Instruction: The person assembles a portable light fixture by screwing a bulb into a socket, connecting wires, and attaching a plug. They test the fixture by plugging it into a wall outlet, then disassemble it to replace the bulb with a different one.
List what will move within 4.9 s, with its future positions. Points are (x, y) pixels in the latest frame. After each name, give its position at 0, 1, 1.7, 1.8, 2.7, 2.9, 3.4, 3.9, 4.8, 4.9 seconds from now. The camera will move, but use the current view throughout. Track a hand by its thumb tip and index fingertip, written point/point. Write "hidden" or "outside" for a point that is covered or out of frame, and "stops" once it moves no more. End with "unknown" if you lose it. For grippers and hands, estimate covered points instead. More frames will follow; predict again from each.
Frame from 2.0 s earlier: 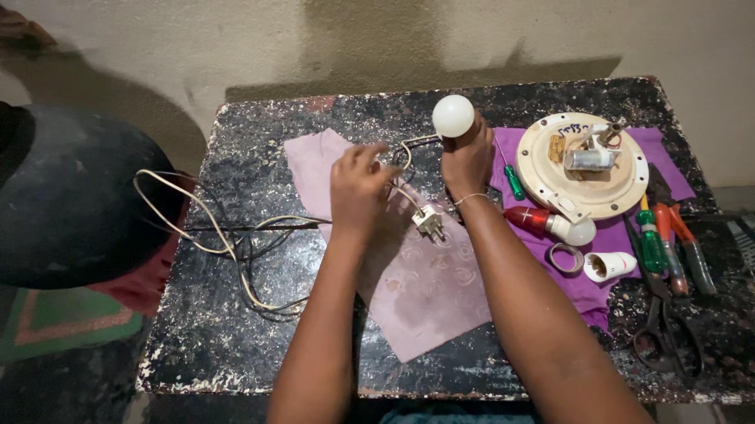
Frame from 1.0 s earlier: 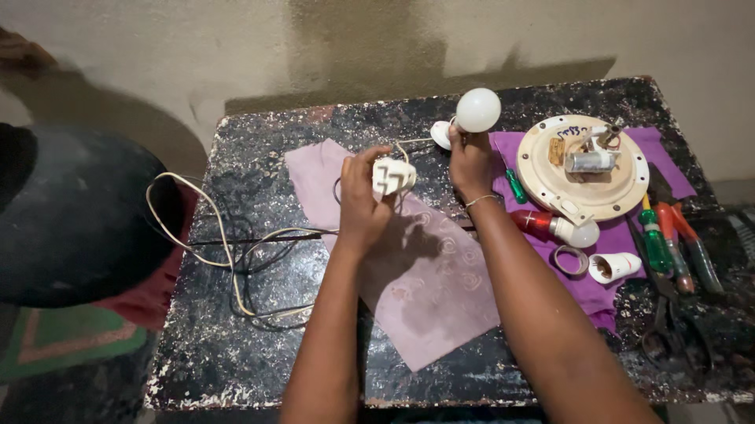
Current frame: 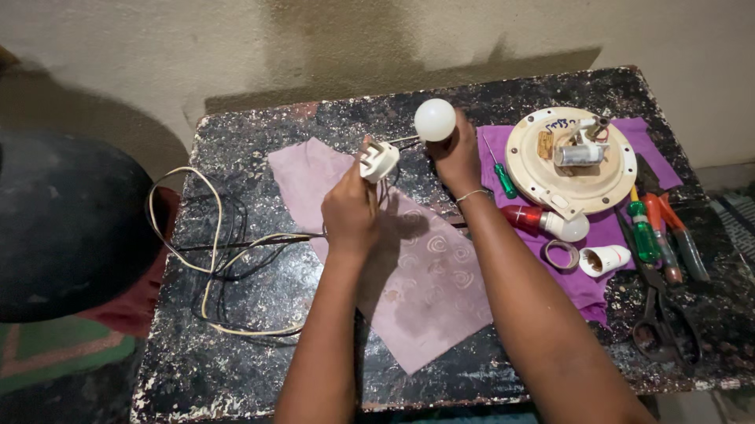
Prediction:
white bulb in wired white holder: (434, 122) (442, 118) (440, 126) (441, 122) (453, 118) (460, 117) (451, 121) (456, 100) (469, 15) (466, 4)
white three-pin plug with cord: (379, 161) (350, 144) (336, 144) (336, 144) (354, 154) (363, 154) (372, 153) (424, 184) (411, 175) (410, 175)
left hand: (371, 175)/(368, 136) (347, 170)/(354, 163) (339, 166)/(350, 164) (336, 166)/(347, 164) (353, 174)/(355, 174) (360, 173)/(360, 171) (366, 172)/(365, 175) (417, 221)/(409, 192) (393, 187)/(397, 175) (393, 187)/(396, 174)
right hand: (424, 136)/(441, 114) (443, 136)/(444, 123) (435, 137)/(449, 111) (436, 137)/(448, 112) (435, 130)/(468, 104) (443, 121)/(489, 89) (437, 128)/(473, 100) (441, 134)/(470, 113) (449, 72)/(478, 25) (443, 61)/(475, 15)

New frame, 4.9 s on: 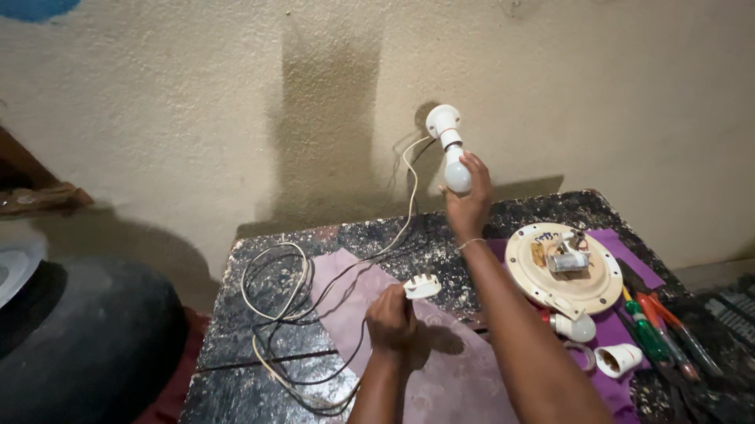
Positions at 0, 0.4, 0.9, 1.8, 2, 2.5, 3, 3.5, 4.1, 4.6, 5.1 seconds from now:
white bulb in wired white holder: (452, 150) (448, 125) (448, 119) (444, 120) (442, 120) (442, 118) (440, 119) (411, 107) (367, 101) (381, 102) (380, 98)
white three-pin plug with cord: (421, 286) (421, 288) (417, 287) (411, 278) (411, 279) (410, 276) (412, 278) (409, 275) (401, 273) (392, 270) (392, 270)
left hand: (406, 298)/(408, 286) (405, 297)/(407, 286) (403, 291)/(402, 290) (398, 291)/(401, 288) (397, 290)/(399, 287) (396, 290)/(401, 286) (398, 289)/(400, 283) (395, 291)/(398, 286) (390, 291)/(394, 289) stops
right hand: (438, 189)/(460, 157) (432, 164)/(459, 133) (433, 157)/(456, 126) (438, 159)/(468, 136) (438, 160)/(467, 136) (434, 155)/(463, 138) (433, 159)/(461, 142) (407, 153)/(435, 122) (355, 145)/(386, 118) (363, 140)/(393, 117) (364, 136)/(394, 109)

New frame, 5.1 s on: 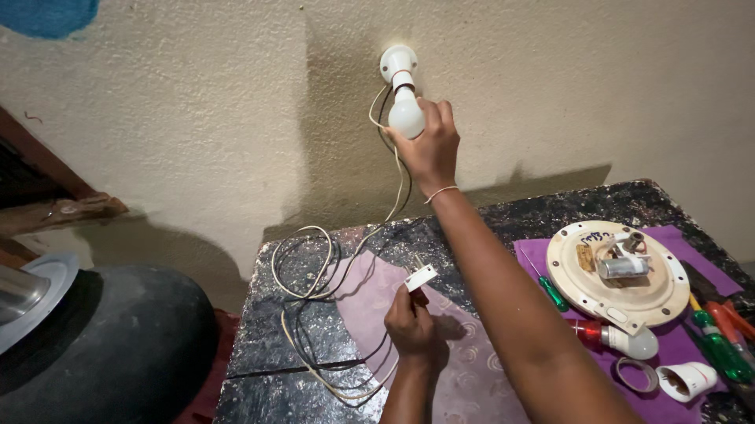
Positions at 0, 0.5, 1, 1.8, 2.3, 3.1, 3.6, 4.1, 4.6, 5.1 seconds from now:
white bulb in wired white holder: (403, 92) (403, 87) (400, 84) (432, 142) (497, 281) (503, 308) (474, 321) (484, 338) (488, 315) (488, 315)
red bulb socket: (587, 332) (587, 332) (587, 332) (587, 332) (587, 332) (587, 332) (587, 332) (587, 332) (587, 332) (561, 314)
small cream LED bulb: (634, 342) (634, 342) (634, 342) (634, 342) (634, 342) (634, 342) (634, 342) (634, 342) (634, 342) (578, 340)
left hand: (412, 300)/(419, 294) (414, 298)/(418, 294) (413, 301)/(418, 293) (408, 302)/(413, 296) (409, 295)/(412, 291) (420, 298)/(417, 295) (422, 298)/(417, 286) (411, 299)/(416, 290) (415, 301)/(421, 297) (429, 311)/(436, 306)
right hand: (386, 133)/(419, 103) (391, 131)/(422, 94) (390, 131)/(420, 92) (424, 186)/(455, 150) (459, 314)/(507, 285) (459, 320)/(498, 272) (443, 344)/(455, 289) (458, 328)/(463, 295) (570, 330)/(584, 320) (570, 333)/(577, 323)

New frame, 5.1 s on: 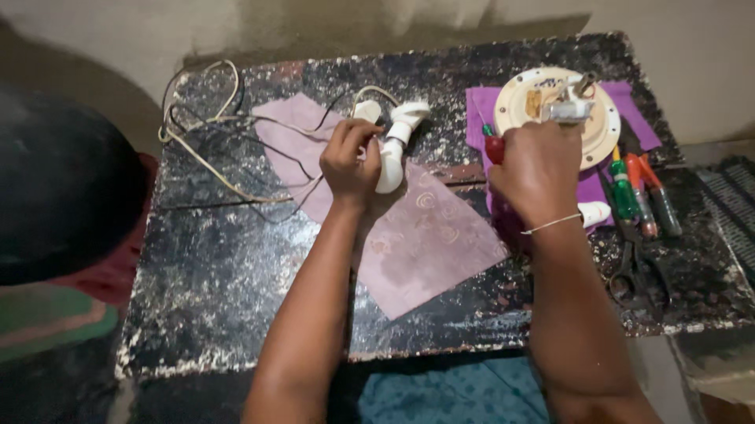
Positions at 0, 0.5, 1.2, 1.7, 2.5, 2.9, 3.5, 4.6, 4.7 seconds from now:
red bulb socket: (495, 148) (463, 114) (417, 136) (398, 129) (383, 153) (386, 155) (381, 157) (392, 161) (391, 162)
small cream LED bulb: (506, 173) (447, 164) (429, 173) (438, 139) (424, 169) (421, 173) (419, 172) (414, 176) (415, 177)
left hand: (370, 138)/(376, 132) (389, 138)/(394, 125) (433, 155)/(420, 117) (415, 136)/(397, 112) (368, 132)/(378, 142) (366, 134)/(380, 144) (362, 137)/(374, 143) (362, 138)/(385, 151) (361, 139)/(382, 150)
right hand: (499, 167)/(508, 157) (451, 125)/(457, 108) (427, 133)/(429, 125) (451, 132)/(438, 121) (409, 169)/(415, 157) (404, 174)/(412, 155) (402, 175)/(409, 151) (416, 155)/(413, 174) (417, 154)/(415, 170)

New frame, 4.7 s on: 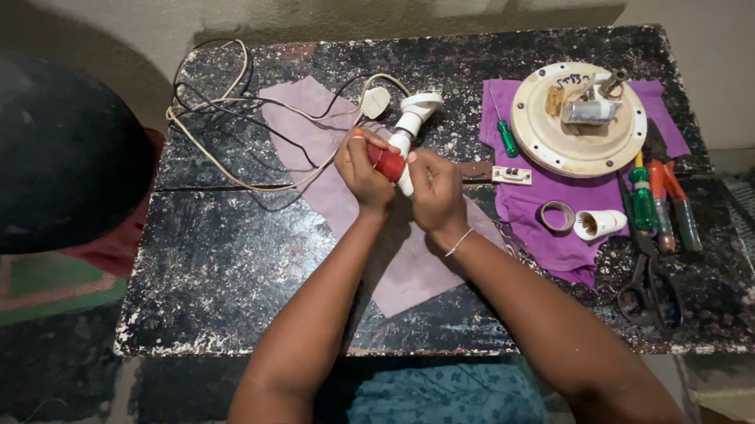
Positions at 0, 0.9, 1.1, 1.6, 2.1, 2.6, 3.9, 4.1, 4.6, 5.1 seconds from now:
red bulb socket: (385, 161) (312, 138) (329, 140) (392, 169) hidden hidden (352, 203) (350, 195) hidden hidden
small cream LED bulb: (407, 180) (399, 174) (407, 167) (450, 139) (451, 134) (455, 134) (456, 136) (451, 137) (440, 139) (443, 140)
left hand: (355, 134)/(378, 147) (285, 116)/(303, 117) (304, 115)/(320, 102) (379, 125)/(390, 122) (437, 183)/(442, 171) (444, 176)/(442, 173) (358, 193)/(342, 191) (352, 185)/(338, 179) (349, 165)/(337, 157) (404, 192)/(392, 133)
right hand: (413, 154)/(411, 171) (404, 159)/(401, 165) (411, 157)/(407, 154) (469, 121)/(454, 132) (470, 118)/(457, 136) (476, 115)/(461, 135) (476, 118)/(463, 139) (469, 117)/(457, 137) (459, 122)/(445, 137) (461, 123)/(448, 138)

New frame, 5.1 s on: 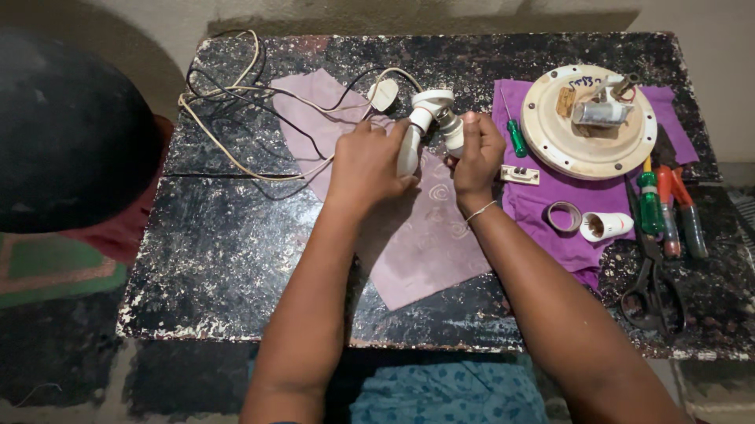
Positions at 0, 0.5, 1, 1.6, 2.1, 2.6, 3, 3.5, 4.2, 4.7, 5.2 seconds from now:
small cream LED bulb: (453, 133) (451, 133) (451, 134) (451, 133) (454, 130) (447, 135) (425, 116) (424, 119) (420, 119) (424, 138) (402, 136)
small green screwdriver: (514, 132) (514, 132) (514, 132) (514, 132) (514, 132) (514, 132) (514, 132) (514, 132) (496, 121) (484, 110) (447, 137)
left hand: (412, 183)/(402, 124) (407, 174)/(394, 124) (378, 150)/(358, 143) (352, 130)/(344, 124) (438, 131)/(430, 110) (444, 138)/(441, 118) (424, 122)/(424, 95) (423, 132)/(423, 98) (421, 123)/(412, 89) (412, 117)/(426, 93) (371, 103)/(416, 89)
right hand: (471, 117)/(457, 131) (471, 113)/(457, 127) (470, 114)/(455, 127) (470, 114)/(456, 128) (478, 114)/(465, 111) (469, 121)/(457, 108) (462, 116)/(463, 118) (499, 131)/(500, 129) (500, 138)/(500, 131) (490, 131)/(492, 108) (468, 126)/(457, 109)

